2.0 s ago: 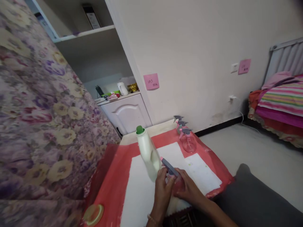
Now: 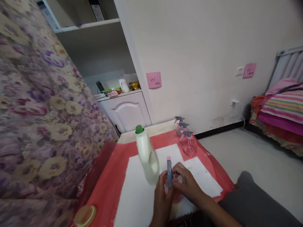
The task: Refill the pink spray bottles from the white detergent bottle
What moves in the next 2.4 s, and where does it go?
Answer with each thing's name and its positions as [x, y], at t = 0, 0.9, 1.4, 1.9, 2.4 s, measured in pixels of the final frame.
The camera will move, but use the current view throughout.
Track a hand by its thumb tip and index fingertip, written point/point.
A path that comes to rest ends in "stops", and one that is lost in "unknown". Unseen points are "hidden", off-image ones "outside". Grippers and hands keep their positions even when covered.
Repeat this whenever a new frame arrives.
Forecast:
pink spray bottle: [175, 184] [176, 188] [177, 186] [177, 186] [174, 194]
left hand: [174, 185]/[170, 173] [176, 190]/[171, 172] [176, 194]/[168, 175] [180, 196]/[172, 176] [179, 203]/[169, 178]
right hand: [175, 184]/[171, 180] [174, 193]/[173, 172] [180, 191]/[175, 172] [184, 187]/[176, 170] [185, 196]/[173, 177]

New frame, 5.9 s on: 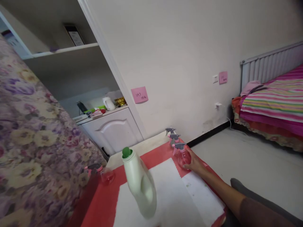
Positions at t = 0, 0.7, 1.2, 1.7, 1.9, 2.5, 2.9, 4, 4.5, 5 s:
pink spray bottle: [184, 158] [185, 158] [196, 153] [177, 202] [172, 217] outside outside outside outside outside
grey and pink spray head: [179, 146] [180, 147] [194, 137] [170, 176] [164, 189] [157, 208] [156, 210] [156, 213] [155, 210] [156, 215]
right hand: [184, 165]/[185, 149] [186, 165]/[185, 151] [194, 155]/[196, 144] [178, 213]/[175, 184] outside/[171, 195] outside/[170, 209] outside/[171, 215] outside/[167, 216] outside/[166, 215] outside/[163, 215]

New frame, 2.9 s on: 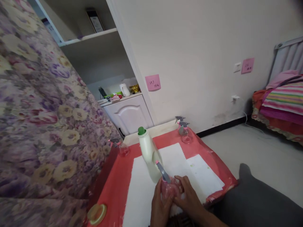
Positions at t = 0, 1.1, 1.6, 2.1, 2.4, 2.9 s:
left hand: [171, 191]/[163, 178] [169, 188]/[166, 174] [164, 178]/[167, 173] [160, 177]/[163, 170] [164, 175]/[167, 171] [164, 176]/[165, 170]
right hand: [174, 196]/[174, 180] [172, 202]/[171, 180] [172, 204]/[170, 179] [170, 190]/[168, 178] [165, 182]/[167, 178] [166, 183]/[165, 180]

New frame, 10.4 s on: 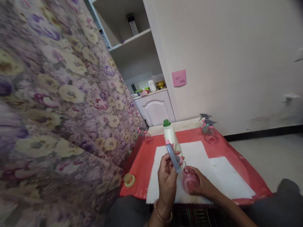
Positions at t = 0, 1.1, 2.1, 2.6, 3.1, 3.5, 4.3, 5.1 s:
pink spray bottle: [190, 180] [189, 181] [187, 138] [178, 121] [177, 118] [176, 117] [174, 116] [173, 116]
grey and pink spray head: [173, 158] [156, 170] hidden hidden [158, 170] stops
left hand: [178, 164]/[175, 157] [152, 175]/[156, 172] unknown
right hand: [190, 193]/[187, 167] [191, 194]/[188, 170] [187, 147]/[186, 130] [183, 128]/[177, 115] [184, 124]/[175, 112] [184, 122]/[173, 111] [183, 119]/[170, 111] [183, 117]/[170, 111]

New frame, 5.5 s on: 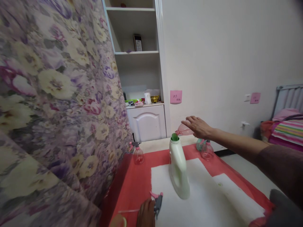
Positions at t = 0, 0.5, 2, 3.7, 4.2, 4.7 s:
pink spray bottle: [185, 129] [185, 129] [183, 128] [181, 132] [196, 151] [211, 202]
grey and pink spray head: [158, 202] [158, 202] [158, 203] hidden [158, 201] [160, 197]
right hand: [195, 130]/[182, 123] [195, 128]/[182, 122] [190, 125]/[178, 123] [186, 130]/[178, 128] [201, 164]/[195, 145] [215, 217]/[207, 187]

